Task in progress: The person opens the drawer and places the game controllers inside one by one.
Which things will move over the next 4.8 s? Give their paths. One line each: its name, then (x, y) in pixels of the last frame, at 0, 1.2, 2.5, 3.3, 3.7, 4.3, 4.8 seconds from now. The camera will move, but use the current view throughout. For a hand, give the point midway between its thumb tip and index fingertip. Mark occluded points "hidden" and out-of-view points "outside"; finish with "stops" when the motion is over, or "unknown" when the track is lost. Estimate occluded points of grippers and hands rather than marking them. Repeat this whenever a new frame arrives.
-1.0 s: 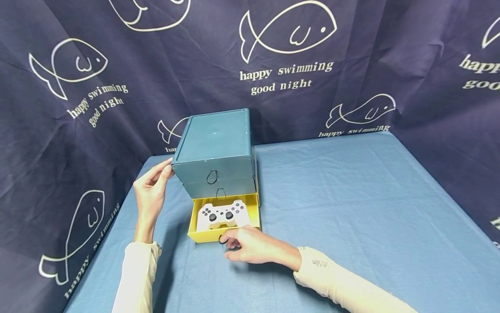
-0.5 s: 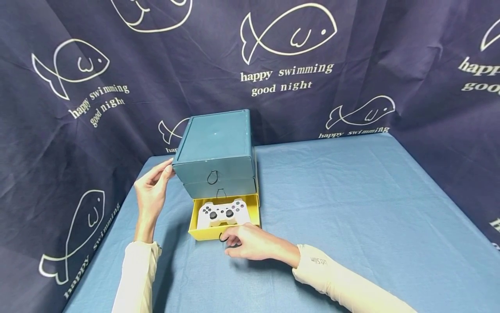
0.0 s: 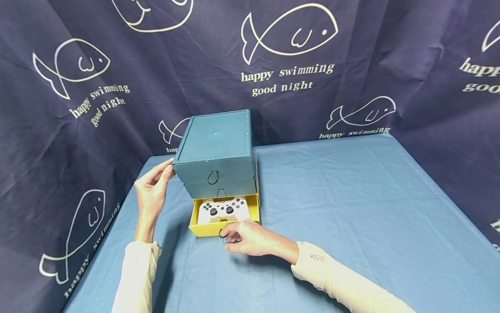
yellow plastic drawer: (220, 228) (220, 220) (221, 212) (221, 207) stops
right hand: (228, 244) (230, 234) (229, 223) (229, 219) (229, 218) stops

